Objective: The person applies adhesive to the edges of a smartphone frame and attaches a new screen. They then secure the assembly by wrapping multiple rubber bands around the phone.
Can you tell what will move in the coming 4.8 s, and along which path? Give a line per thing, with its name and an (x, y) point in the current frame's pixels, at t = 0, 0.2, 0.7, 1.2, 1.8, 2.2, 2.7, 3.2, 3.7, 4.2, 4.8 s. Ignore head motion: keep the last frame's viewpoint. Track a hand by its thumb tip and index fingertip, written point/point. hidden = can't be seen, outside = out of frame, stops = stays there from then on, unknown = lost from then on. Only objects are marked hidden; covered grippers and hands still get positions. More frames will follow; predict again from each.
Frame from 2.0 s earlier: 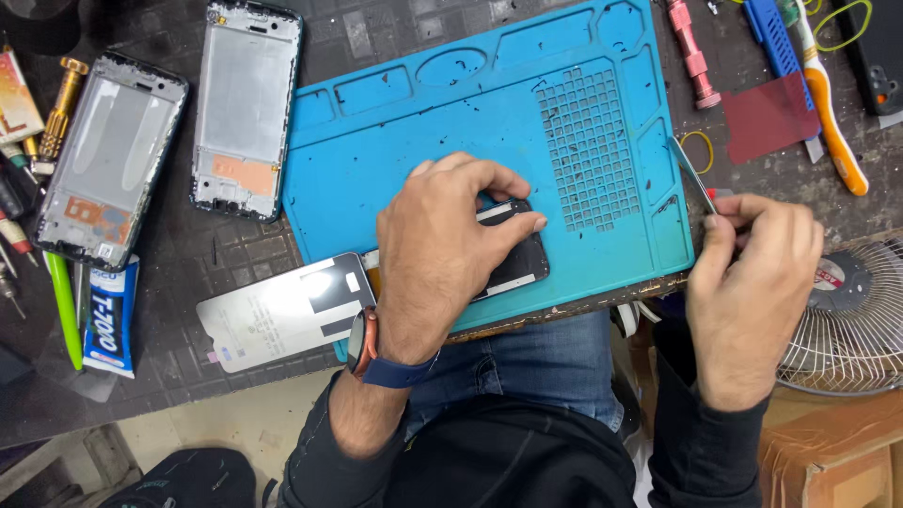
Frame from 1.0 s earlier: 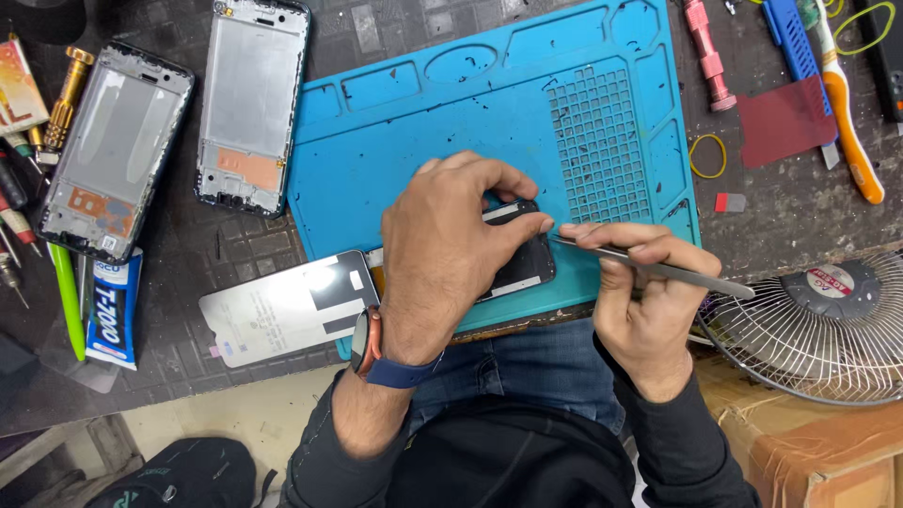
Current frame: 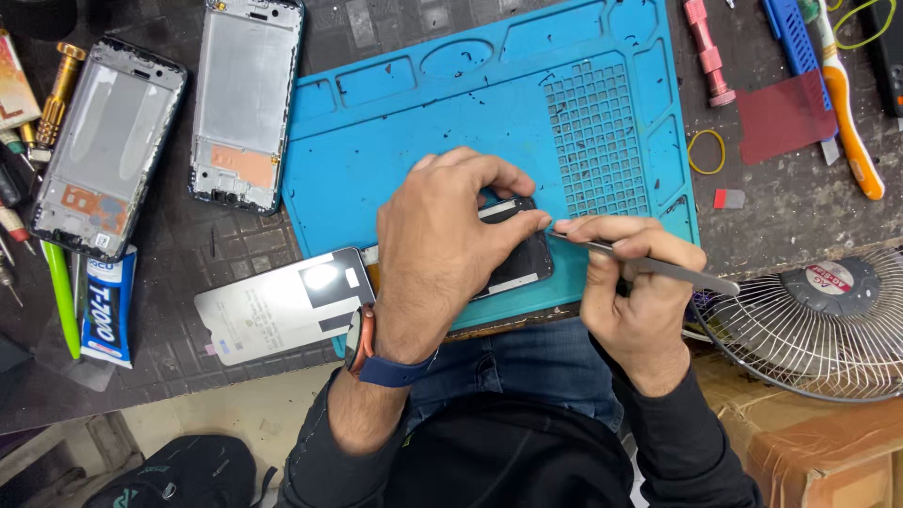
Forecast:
metal tweezers: (646, 262) (649, 260) (650, 254) (652, 258) (649, 266) (654, 257) (645, 266) (655, 266) (647, 272) (697, 282) (553, 293)
right hand: (592, 245)/(626, 240) (576, 246)/(628, 239) (578, 238)/(627, 230) (578, 238)/(626, 234) (577, 243)/(624, 242) (579, 241)/(628, 235) (574, 243)/(619, 239) (575, 247)/(626, 242) (573, 247)/(617, 249) (607, 256)/(637, 251) (569, 284)/(541, 246)

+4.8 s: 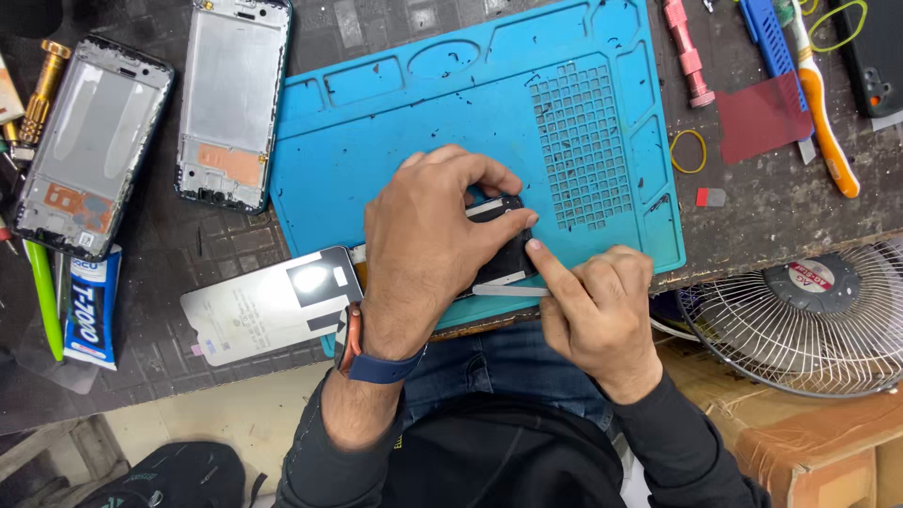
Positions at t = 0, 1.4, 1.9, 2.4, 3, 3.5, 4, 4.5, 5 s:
metal tweezers: (543, 292) (691, 246) (631, 252) (628, 249) (620, 252) (623, 251) (626, 249) (708, 232) (586, 199)
left hand: (533, 220)/(508, 193) (533, 224)/(508, 197) (533, 218)/(508, 193) (532, 216)/(510, 190) (532, 217)/(507, 192) (530, 213)/(508, 190) (532, 212)/(510, 189) (527, 200)/(503, 187) (341, 372)/(314, 375)
right hand: (558, 284)/(531, 246) (605, 247)/(621, 221) (564, 234)/(577, 225) (557, 231)/(571, 223) (554, 231)/(562, 224) (557, 232)/(564, 225) (557, 234)/(565, 227) (615, 232)/(628, 204) (606, 253)/(606, 210)

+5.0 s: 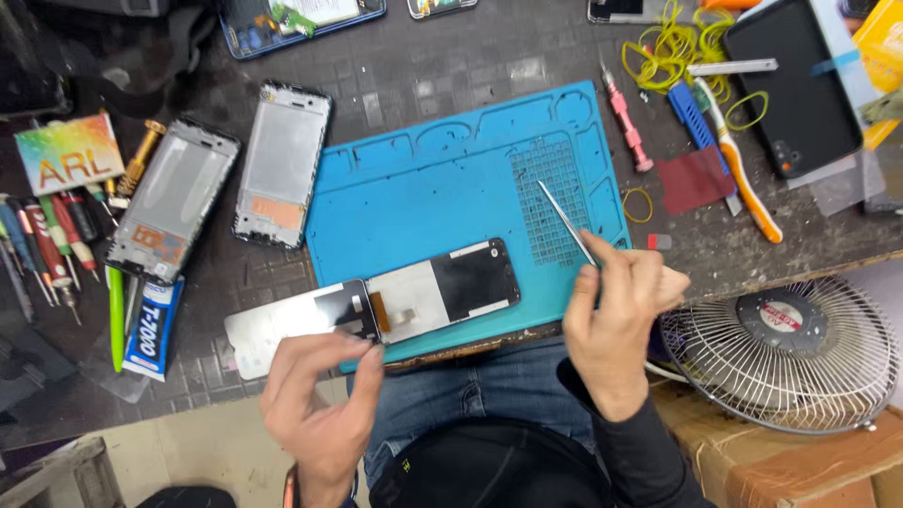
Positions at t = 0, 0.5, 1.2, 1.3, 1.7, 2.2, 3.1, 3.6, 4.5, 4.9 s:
metal tweezers: (570, 229) (596, 242) (604, 252) (604, 252) (613, 251) (606, 256) (606, 254) (613, 256) (609, 265) (609, 265)
blue T-7000 glue tube: (152, 327) (152, 327) (152, 327) (152, 327) (152, 327) (152, 327) (166, 320) (109, 369) (426, 370) (506, 406)
small white glue cap: hidden hidden hidden hidden hidden hidden hidden hidden (461, 292) (571, 352)
left hand: (377, 348)/(358, 344) (321, 399)/(306, 402) (314, 378)/(301, 389) (310, 376)/(294, 389) (309, 375)/(291, 388) (333, 360)/(318, 373) (190, 337)/(137, 323) (96, 391)/(86, 404) (401, 404)/(411, 383) (495, 423)/(504, 421)
right hand: (587, 270)/(585, 236) (610, 274)/(614, 259) (624, 288)/(625, 278) (625, 289)/(626, 280) (634, 291)/(635, 283) (631, 297)/(633, 289) (633, 297)/(635, 289) (650, 308)/(658, 301) (523, 456)/(534, 367) (583, 361)/(550, 376)

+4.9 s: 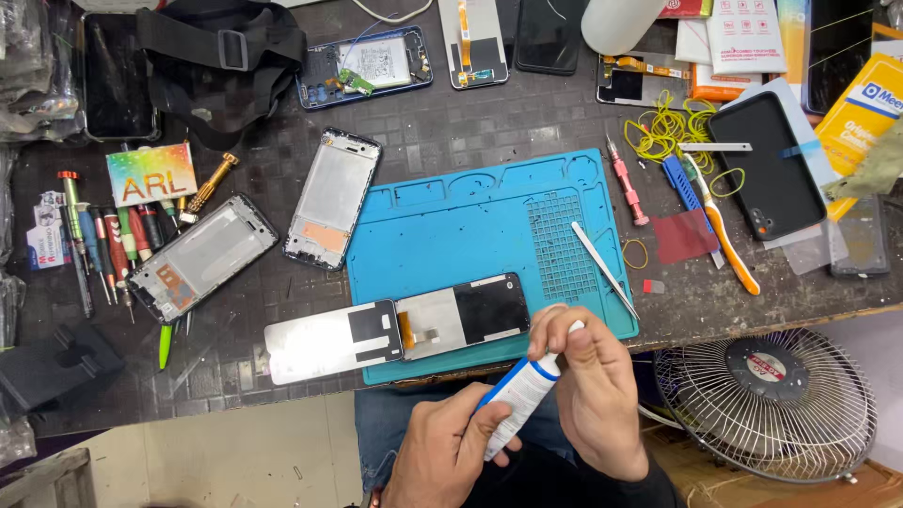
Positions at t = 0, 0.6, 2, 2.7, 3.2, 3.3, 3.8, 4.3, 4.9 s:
blue T-7000 glue tube: (515, 401) (472, 382) (482, 430) (539, 399) (539, 394) (540, 393) (516, 364) (455, 327) (455, 324)
small white glue cap: (571, 336) (560, 190) (543, 195) stops
left hand: (508, 398)/(515, 404) (466, 383)/(484, 384) (457, 447)/(478, 427) (509, 443)/(507, 397) (506, 426)/(503, 369) (504, 427)/(501, 368) (441, 390)/(400, 354) (346, 380)/(284, 309) (330, 385)/(305, 307)
right hand: (583, 329)/(555, 349) (570, 255)/(589, 219) (502, 439)/(478, 410) (603, 372)/(509, 386) (636, 385)/(522, 387) (620, 379)/(521, 379) (536, 368)/(509, 337) (477, 339)/(465, 311) (474, 337)/(464, 309)

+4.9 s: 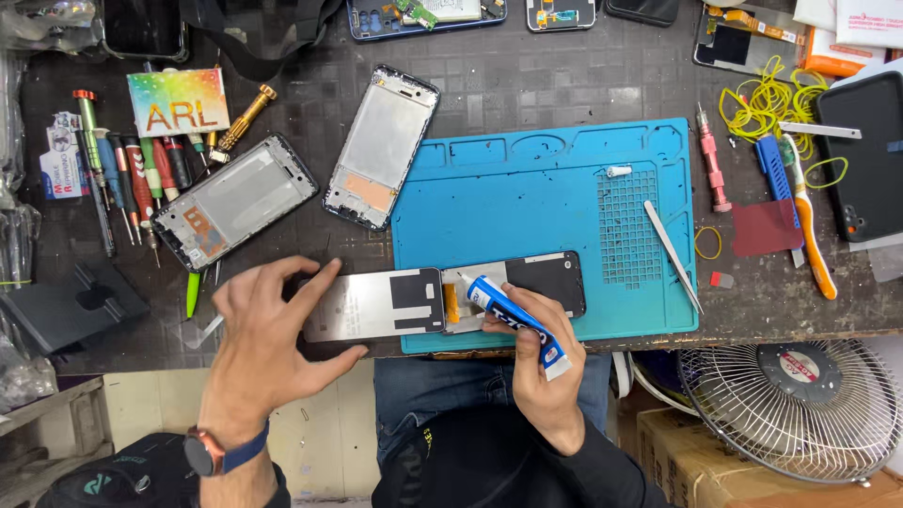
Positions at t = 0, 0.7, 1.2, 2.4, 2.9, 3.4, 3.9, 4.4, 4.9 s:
blue T-7000 glue tube: (518, 320) (523, 320) (522, 319) (493, 298) (495, 297) (506, 296) (515, 293) (527, 290) (538, 288)
silver-backed phone screen with pink tab: (370, 305) (365, 309) (366, 321) (392, 330) stops
left hand: (357, 354)/(336, 270) (349, 352)/(326, 246) (346, 379)/(281, 256) (433, 379)/(401, 270) (435, 379)/(406, 269) (432, 381)/(399, 269) stops
right hand: (524, 327)/(512, 292) (528, 327)/(518, 288) (527, 322)/(514, 287) (506, 298)/(491, 273) (510, 296)/(497, 271) (520, 295)/(511, 270) (529, 293)/(517, 265) (539, 290)/(529, 267) (551, 287)/(541, 264)

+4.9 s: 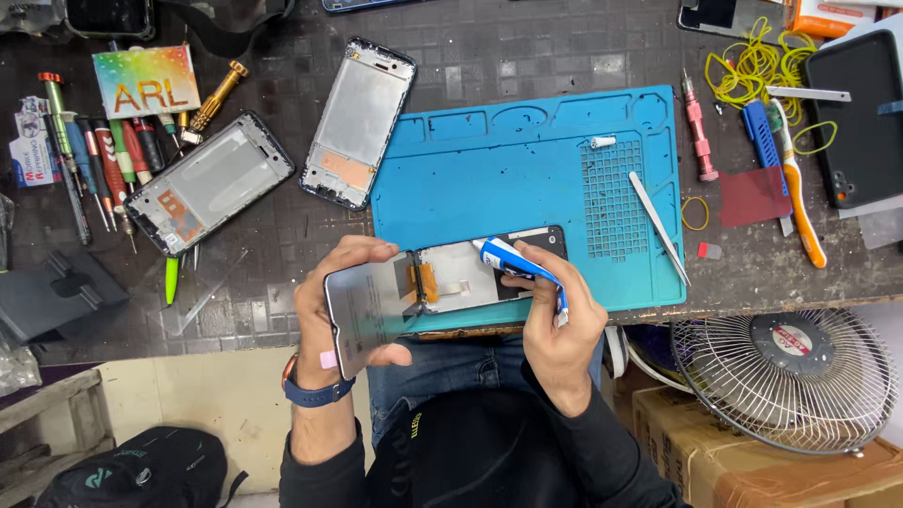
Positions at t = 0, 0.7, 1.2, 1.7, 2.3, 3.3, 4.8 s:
blue T-7000 glue tube: (526, 270) (540, 266) (553, 265) (566, 264) (584, 264) (607, 262) (621, 267)
right hand: (539, 268)/(529, 245) (551, 266)/(542, 242) (567, 265)/(557, 241) (581, 264)/(574, 241) (600, 263)/(595, 239) (626, 261)/(620, 239) (643, 269)/(633, 243)

